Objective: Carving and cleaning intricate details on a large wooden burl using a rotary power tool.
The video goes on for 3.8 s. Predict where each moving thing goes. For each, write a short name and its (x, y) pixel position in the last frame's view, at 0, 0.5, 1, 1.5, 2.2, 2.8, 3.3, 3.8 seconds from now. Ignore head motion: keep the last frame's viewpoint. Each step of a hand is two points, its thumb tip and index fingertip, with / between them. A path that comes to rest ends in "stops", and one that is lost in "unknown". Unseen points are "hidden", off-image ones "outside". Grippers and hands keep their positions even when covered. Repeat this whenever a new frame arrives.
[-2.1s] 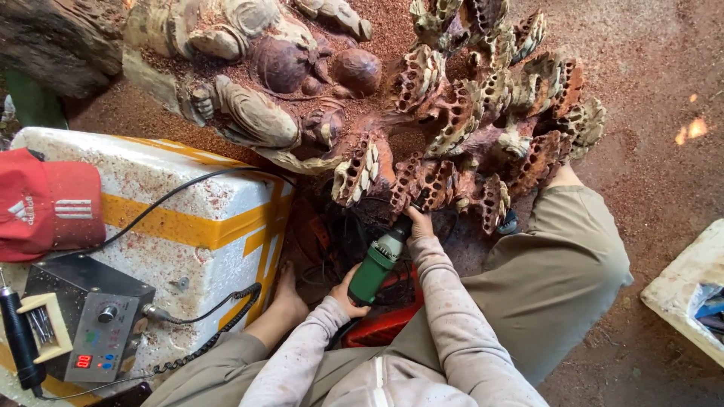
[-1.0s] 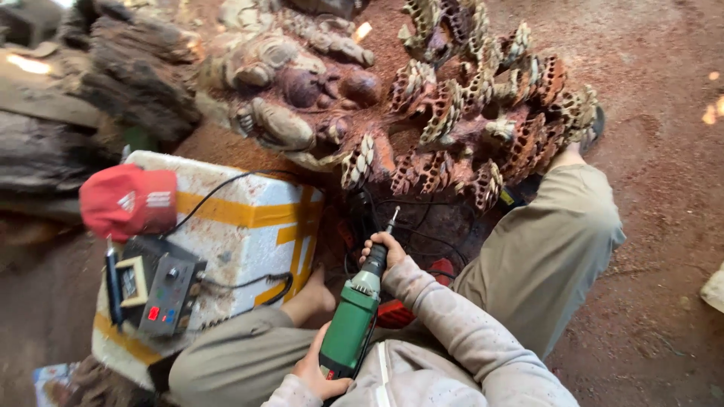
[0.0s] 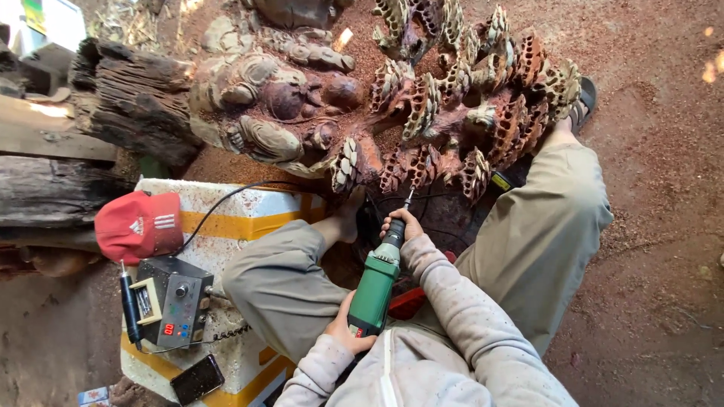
green electric die grinder: (376, 285) (369, 291) (367, 291) (366, 292) (358, 288) stops
left hand: (371, 338)/(356, 290) (362, 346)/(346, 295) (361, 347)/(343, 295) (362, 349)/(343, 296) (347, 356)/(329, 288) (334, 350)/(325, 296) (336, 343)/(327, 296) (322, 359)/(326, 295)

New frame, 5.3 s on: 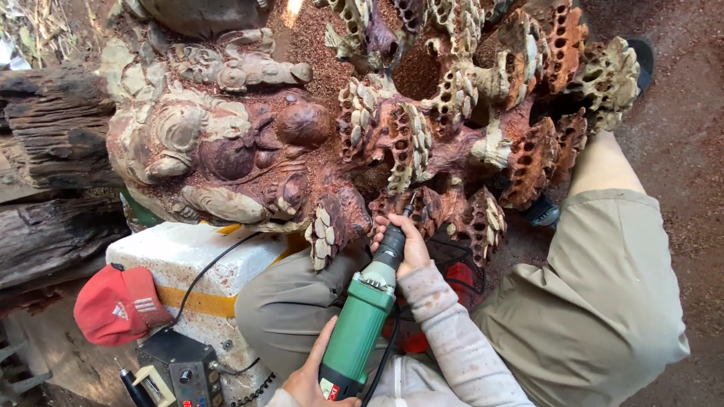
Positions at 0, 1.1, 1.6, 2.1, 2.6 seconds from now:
green electric die grinder: (363, 317) (361, 313) (358, 333) (420, 402) outside
left hand: (358, 405)/(331, 319) (353, 401)/(329, 314) (337, 391)/(323, 326) outside/(356, 385) outside
right hand: (393, 217)/(380, 217) (391, 212)/(381, 217) (388, 235)/(381, 235) outside/(540, 382) outside

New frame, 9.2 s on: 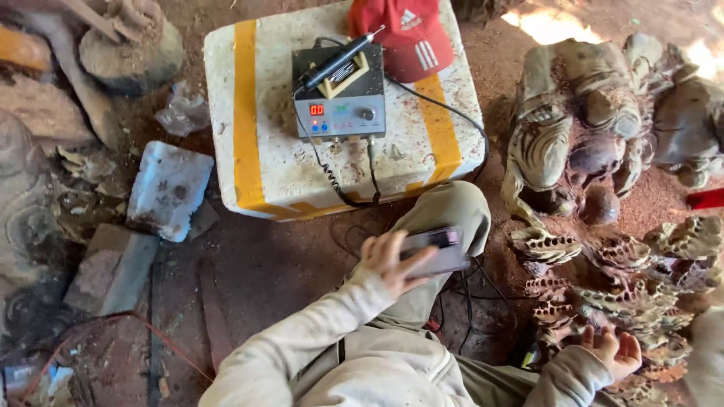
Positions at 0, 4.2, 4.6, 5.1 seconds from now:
black smartphone: (432, 252) (229, 118) hidden hidden
slim black rotary carving handpiece: (337, 62) (353, 117) (366, 100) (471, 163)
left hand: (429, 275)/(435, 247) (333, 130)/(339, 111) (340, 108)/(337, 96) (432, 180)/(426, 166)

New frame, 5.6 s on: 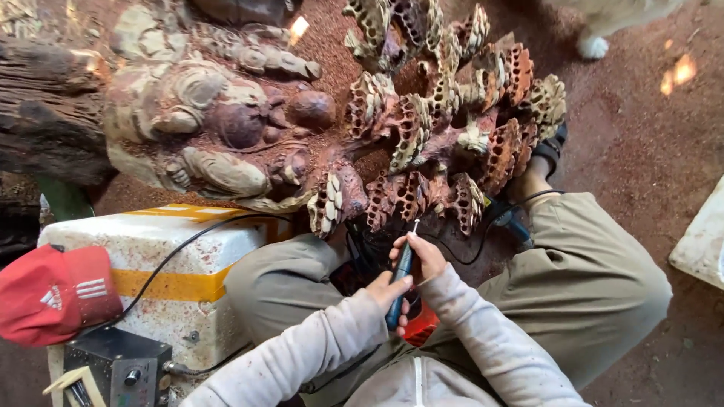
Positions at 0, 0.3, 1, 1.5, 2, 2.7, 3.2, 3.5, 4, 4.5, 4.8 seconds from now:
slim black rotary carving handpiece: (399, 283) (392, 230) (394, 216) (397, 210) (409, 208) (412, 205) (396, 203) (392, 202) stops
left hand: (405, 279)/(402, 283) (397, 241)/(390, 220) (404, 224)/(406, 200) (405, 214)/(409, 194) (417, 216)/(417, 191) (420, 216)/(419, 190) (404, 212)/(405, 184) (403, 209)/(405, 183) (401, 205)/(403, 180) stops
right hand: (412, 235)/(397, 244) (408, 200)/(392, 212) (409, 197)/(390, 210) (408, 199)/(390, 204) (416, 191)/(396, 197) (418, 185)/(397, 193) (411, 186)/(388, 189) (406, 187)/(383, 191) stops

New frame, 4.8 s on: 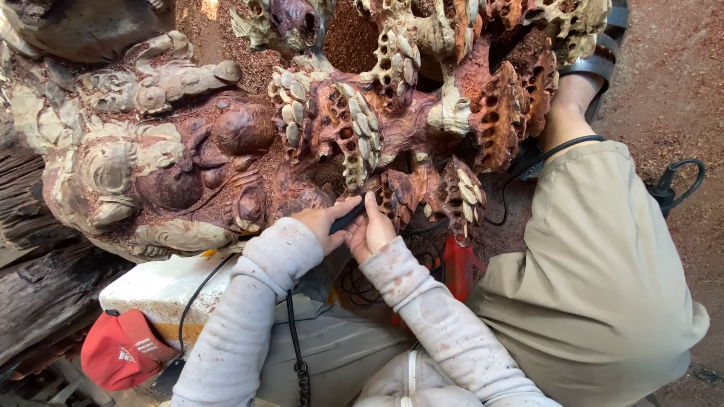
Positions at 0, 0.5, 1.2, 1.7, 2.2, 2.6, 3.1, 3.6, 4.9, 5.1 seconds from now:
slim black rotary carving handpiece: (346, 217) (342, 216) (371, 215) (366, 207) (369, 207) (368, 207) (369, 206) (360, 222) (351, 217) (352, 215)
left hand: (344, 236)/(354, 198) (339, 236)/(350, 198) (376, 232)/(380, 197) (373, 229)/(380, 196) (381, 234)/(381, 195) (383, 235)/(378, 194) (380, 235)/(380, 195) (360, 243)/(359, 202) (348, 236)/(360, 195) (347, 235)/(359, 196)

